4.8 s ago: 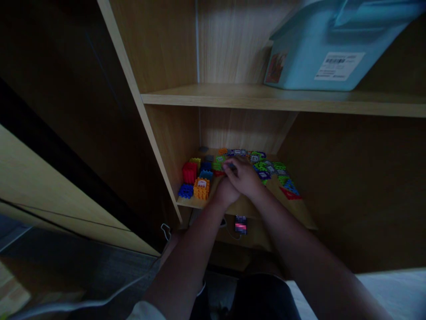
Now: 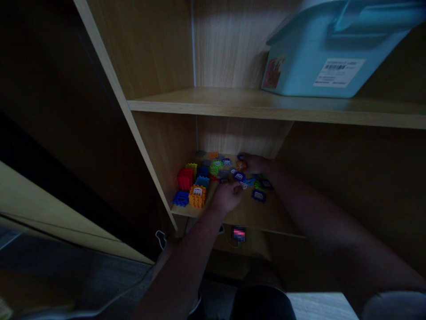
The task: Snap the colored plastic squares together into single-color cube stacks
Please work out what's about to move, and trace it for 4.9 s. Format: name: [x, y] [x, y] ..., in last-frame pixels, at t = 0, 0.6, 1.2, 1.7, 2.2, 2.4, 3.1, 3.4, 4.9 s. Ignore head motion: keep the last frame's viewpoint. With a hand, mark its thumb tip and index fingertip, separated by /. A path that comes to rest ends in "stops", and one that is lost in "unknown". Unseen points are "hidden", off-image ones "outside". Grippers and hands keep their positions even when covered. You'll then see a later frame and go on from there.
orange square tile with white picture: hidden [233, 169] [231, 169] [229, 172] [233, 167] [236, 164] [239, 169] [233, 176] [236, 185]
left hand: [240, 189]/[244, 191] [240, 188]/[243, 189] [238, 188]/[241, 191] [237, 188]/[239, 192] [237, 189]/[239, 192] [237, 189]/[240, 193] [242, 188]/[231, 169] [241, 187]/[231, 170] [237, 192]/[237, 183]

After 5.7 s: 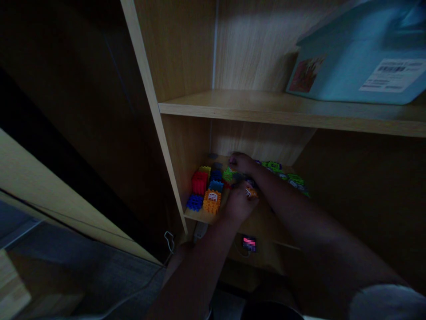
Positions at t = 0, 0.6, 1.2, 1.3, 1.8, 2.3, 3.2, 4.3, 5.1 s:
plain orange square tile: hidden hidden hidden hidden hidden [280, 211] [268, 191] [264, 188] [269, 189]
orange square tile with white picture: [250, 190] [251, 190] [251, 192] [252, 192] [251, 193] [251, 191] [250, 191] [258, 201] [258, 201]
left hand: [254, 199]/[253, 191] [255, 199]/[253, 191] [255, 200]/[254, 192] [255, 200]/[254, 192] [256, 200]/[255, 192] [254, 198]/[254, 191] [254, 194]/[249, 180] [252, 213]/[252, 206] [233, 244]/[240, 222]
right hand: [230, 165]/[230, 164] [233, 166]/[237, 163] [232, 173]/[226, 178] [232, 178]/[225, 181] [249, 166]/[244, 162] [276, 207]/[275, 212] [270, 192]/[270, 186] [265, 194]/[268, 185] [268, 194]/[275, 189]

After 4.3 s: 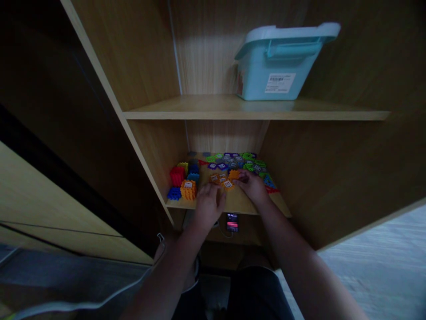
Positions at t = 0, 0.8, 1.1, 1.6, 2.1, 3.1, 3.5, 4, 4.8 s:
plain orange square tile: [234, 175] [237, 175] [219, 176] [188, 184] stops
orange square tile with white picture: [228, 185] [228, 185] [228, 185] [228, 185] [228, 185] [227, 183] [228, 181] [234, 178] [225, 190]
left hand: [222, 194]/[221, 190] [211, 224]/[214, 204] [211, 224]/[214, 205] [211, 224]/[214, 205] [212, 224]/[215, 206] [214, 222]/[214, 204] [214, 222]/[214, 203] [216, 218]/[219, 209] [225, 195]/[221, 185]
right hand: [234, 180]/[237, 172] [237, 179]/[242, 174] [221, 183]/[226, 174] [192, 189]/[194, 179] [191, 190]/[192, 182] [228, 186]/[229, 179] [230, 184]/[231, 181] [240, 176]/[238, 178] [226, 188]/[227, 185]

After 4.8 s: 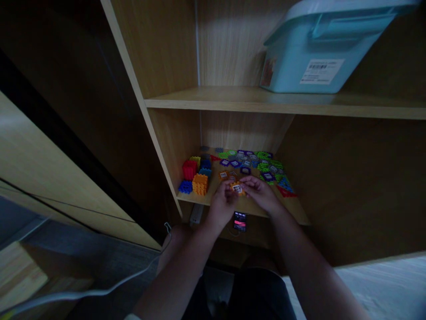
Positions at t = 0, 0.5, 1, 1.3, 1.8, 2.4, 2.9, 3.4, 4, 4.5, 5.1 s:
orange square tile with white picture: [238, 188] [241, 195] [236, 194] [218, 186] [203, 177] [238, 195] [238, 191] [236, 190] [235, 191] [233, 191] [240, 193]
left hand: [237, 193]/[234, 182] [245, 206]/[240, 189] [239, 202]/[234, 189] [221, 193]/[212, 182] [208, 182]/[199, 173] [232, 191]/[242, 195] [243, 203]/[233, 189] [239, 201]/[230, 188] [240, 199]/[230, 189] [239, 199]/[228, 191] [239, 197]/[236, 203]
right hand: [240, 186]/[240, 183] [241, 189]/[243, 187] [246, 181]/[245, 183] [245, 181]/[244, 184] [244, 181]/[243, 184] [244, 191]/[242, 194] [242, 187]/[244, 192] [242, 189]/[243, 194] [242, 188]/[243, 192] [244, 189]/[238, 182] [241, 195]/[237, 188]

